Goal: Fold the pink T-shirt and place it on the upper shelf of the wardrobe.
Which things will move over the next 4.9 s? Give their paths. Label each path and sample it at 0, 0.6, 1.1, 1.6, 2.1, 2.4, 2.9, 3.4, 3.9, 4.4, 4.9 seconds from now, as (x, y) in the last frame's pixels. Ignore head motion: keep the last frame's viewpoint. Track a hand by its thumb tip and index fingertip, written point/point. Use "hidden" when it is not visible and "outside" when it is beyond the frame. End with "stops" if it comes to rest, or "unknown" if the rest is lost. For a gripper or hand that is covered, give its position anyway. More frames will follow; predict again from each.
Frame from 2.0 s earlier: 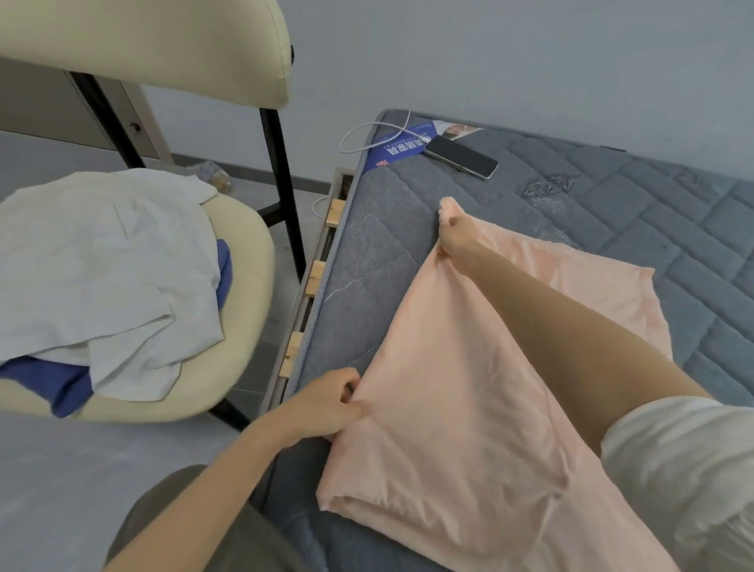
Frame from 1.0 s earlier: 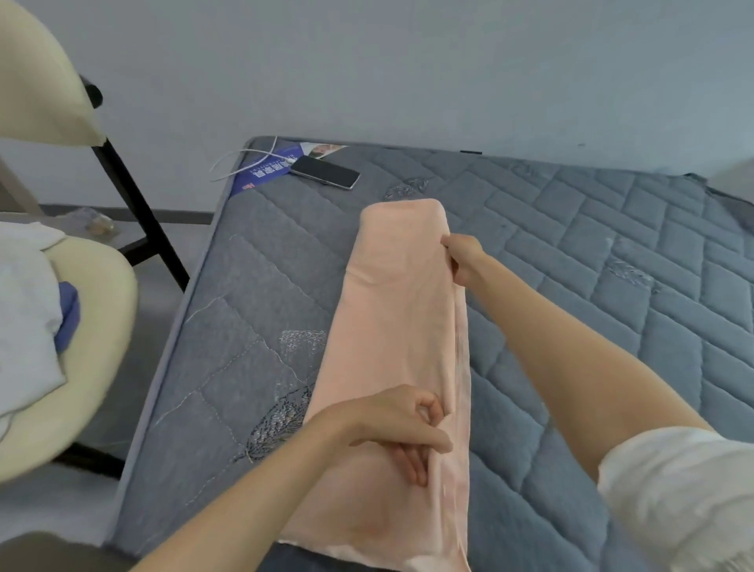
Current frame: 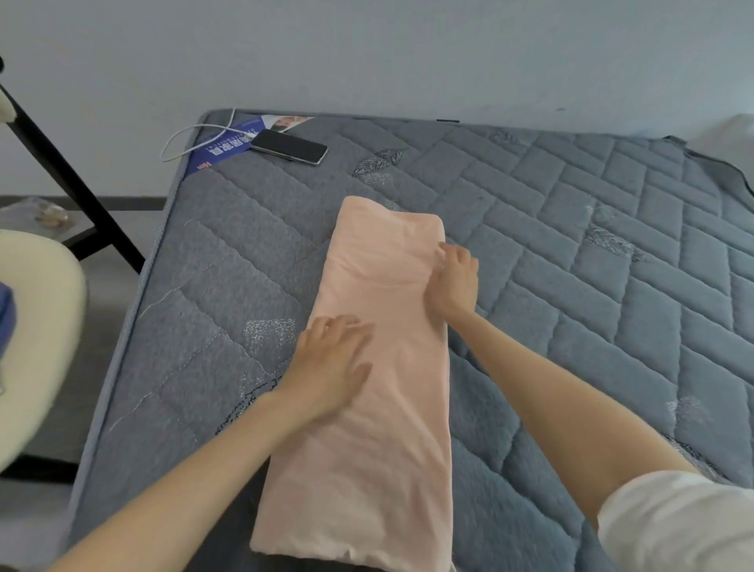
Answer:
pink T-shirt: (379, 372) (376, 366) (369, 374) (372, 378) (374, 376) (378, 343) (387, 318) outside (310, 505) (332, 420) (334, 412)
left hand: (371, 356)/(375, 317) (345, 364)/(338, 319) (333, 443)/(317, 374) (305, 434)/(289, 378) (308, 403)/(300, 417) (306, 345)/(299, 336) (281, 242)/(284, 212) unknown
right hand: (446, 269)/(444, 244) (405, 273)/(414, 253) (383, 386)/(388, 347) (444, 430)/(461, 401) (431, 418)/(438, 440) (444, 387)/(449, 374) (526, 265)/(523, 258) unknown

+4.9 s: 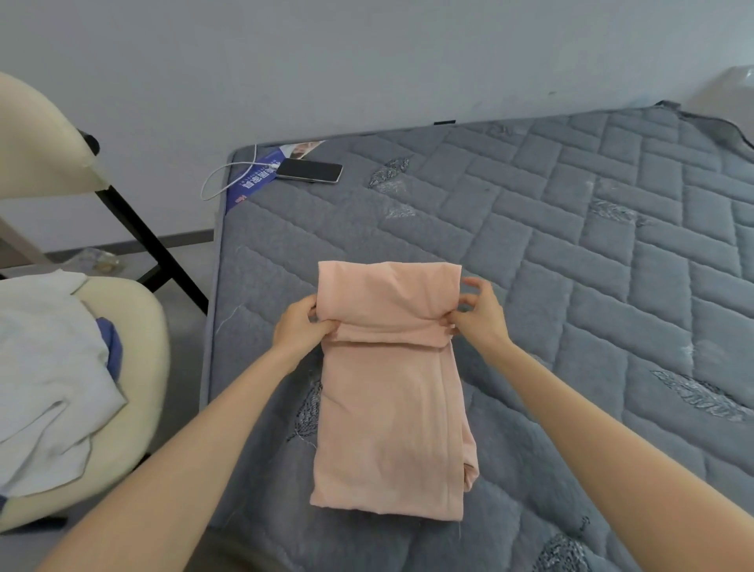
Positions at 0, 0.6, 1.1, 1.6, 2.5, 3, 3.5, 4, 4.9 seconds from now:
pink T-shirt: (390, 387) (387, 415) (392, 406) (393, 406) (393, 417) (386, 411) (394, 414) (397, 413) (393, 408)
left hand: (337, 324)/(334, 303) (327, 356)/(320, 352) (337, 341)/(331, 329) (351, 352)/(329, 353) (315, 385)/(327, 383) (324, 389)/(313, 374) (381, 401)/(381, 367) (355, 388)/(327, 361) (343, 374)/(316, 362)
right hand: (453, 317)/(461, 284) (438, 358)/(446, 369) (452, 337)/(447, 342) (427, 348)/(457, 362) (461, 390)/(452, 378) (452, 388)/(437, 376) (402, 396)/(400, 362) (437, 390)/(447, 356) (443, 370)/(462, 350)

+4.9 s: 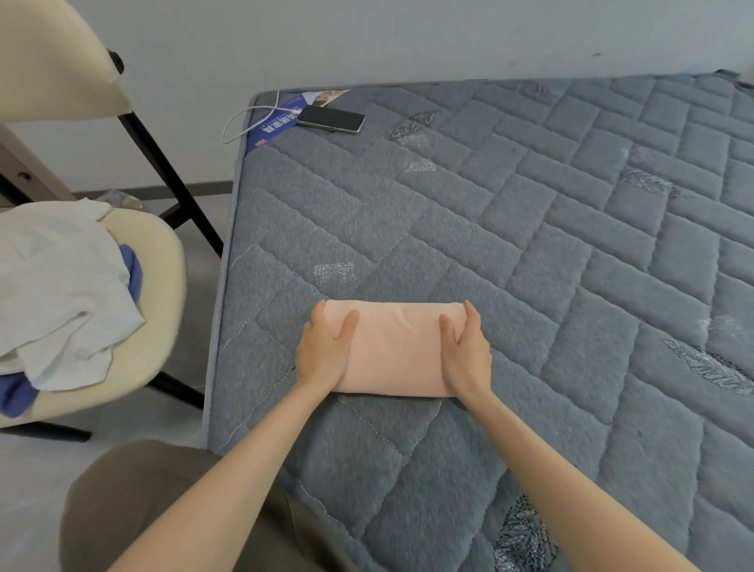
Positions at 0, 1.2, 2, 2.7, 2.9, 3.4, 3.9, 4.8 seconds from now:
pink T-shirt: (396, 348) outside hidden hidden hidden hidden hidden hidden
left hand: (350, 311)/(324, 300) outside unknown
right hand: (447, 315)/(469, 300) outside unknown

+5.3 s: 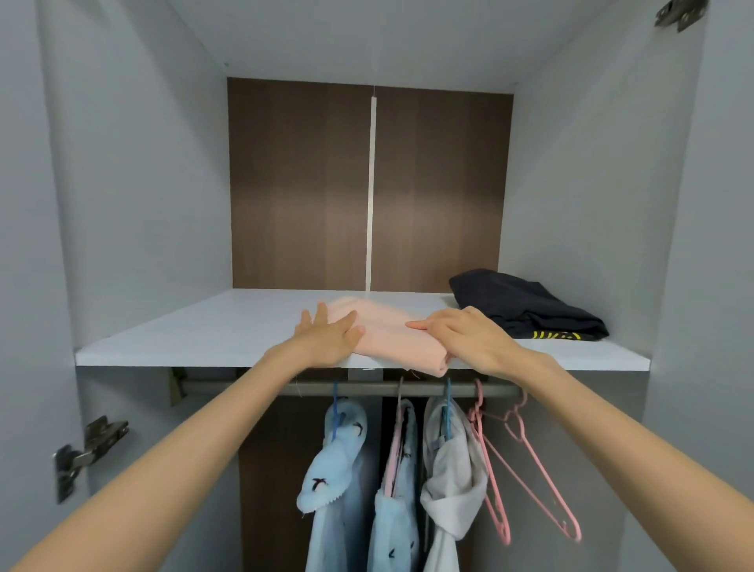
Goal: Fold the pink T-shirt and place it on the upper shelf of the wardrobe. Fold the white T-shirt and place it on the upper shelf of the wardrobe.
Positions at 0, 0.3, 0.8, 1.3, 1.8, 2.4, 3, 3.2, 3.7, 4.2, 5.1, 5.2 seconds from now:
pink T-shirt: (386, 334) (391, 331) (403, 324) (414, 311) (424, 305) (419, 303) (432, 312) (432, 312) (432, 312) (432, 312) hidden hidden
left hand: (358, 324)/(352, 308) (364, 318)/(355, 302) (384, 301)/(386, 317) (394, 307)/(397, 323) (405, 308)/(403, 316) (393, 304)/(390, 311) (412, 312)/(420, 290) (438, 374)/(443, 344) outside unknown
right hand: (433, 321)/(406, 325) (411, 341)/(396, 330) (416, 333)/(400, 323) (431, 330)/(417, 319) (446, 318)/(420, 313) (441, 322)/(424, 312) (532, 316)/(507, 296) (552, 382)/(521, 356) outside unknown

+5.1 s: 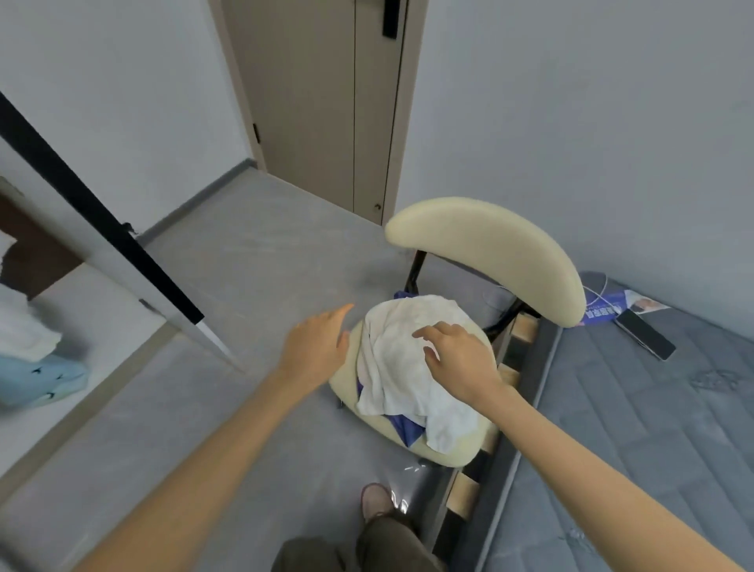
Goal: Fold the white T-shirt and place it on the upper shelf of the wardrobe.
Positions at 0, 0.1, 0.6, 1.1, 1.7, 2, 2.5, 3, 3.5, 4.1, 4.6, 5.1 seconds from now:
white T-shirt: (412, 360) (412, 360) (416, 356) (415, 350) (433, 377) (463, 367) (464, 413) (456, 425) (459, 417) (598, 463) outside outside
left hand: (345, 328)/(349, 299) (355, 349)/(359, 322) (396, 412)/(399, 378) (386, 397)/(399, 384) (405, 413)/(420, 415) (437, 443)/(445, 428) (406, 448)/(416, 436) (396, 465)/(392, 463) (386, 444)/(385, 420) outside outside (727, 507)/(743, 505)
right hand: (426, 341)/(413, 324) (435, 360)/(422, 343) (425, 410)/(425, 382) (445, 395)/(437, 386) (516, 418)/(515, 412) (619, 436)/(621, 421) (570, 498)/(592, 475) (630, 474)/(624, 459) (606, 506)/(596, 482) outside unknown

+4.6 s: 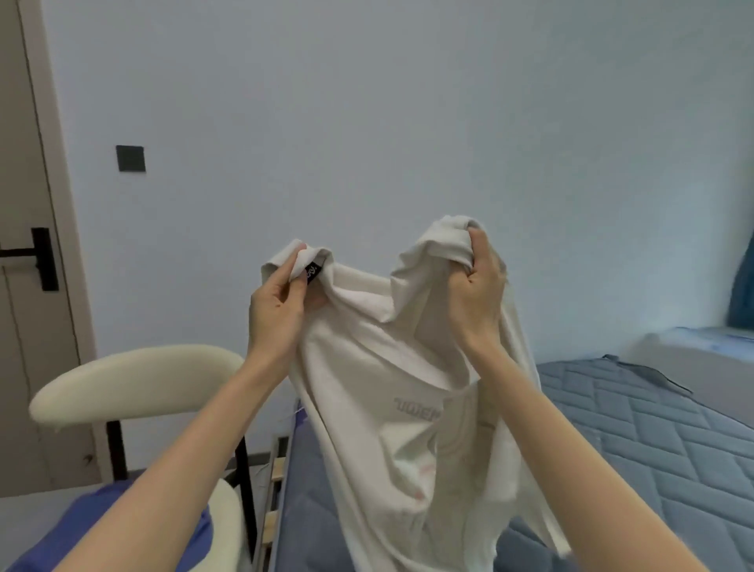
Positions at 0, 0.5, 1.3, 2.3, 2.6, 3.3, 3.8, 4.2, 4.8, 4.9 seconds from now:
white T-shirt: (412, 413) (445, 495) (438, 523) (453, 532) (451, 538) (453, 546) (453, 557) (451, 555) outside outside
left hand: (302, 268)/(302, 242) (339, 399)/(347, 392) (383, 487)/(385, 468) outside/(489, 552) outside (458, 568)/outside outside outside outside outside
right hand: (459, 260)/(452, 229) (500, 390)/(507, 368) (457, 463)/(451, 457) (581, 479)/(589, 470) (586, 559)/(591, 561) (596, 528)/(598, 532) (564, 562)/(560, 560) (578, 546)/(578, 544) outside outside

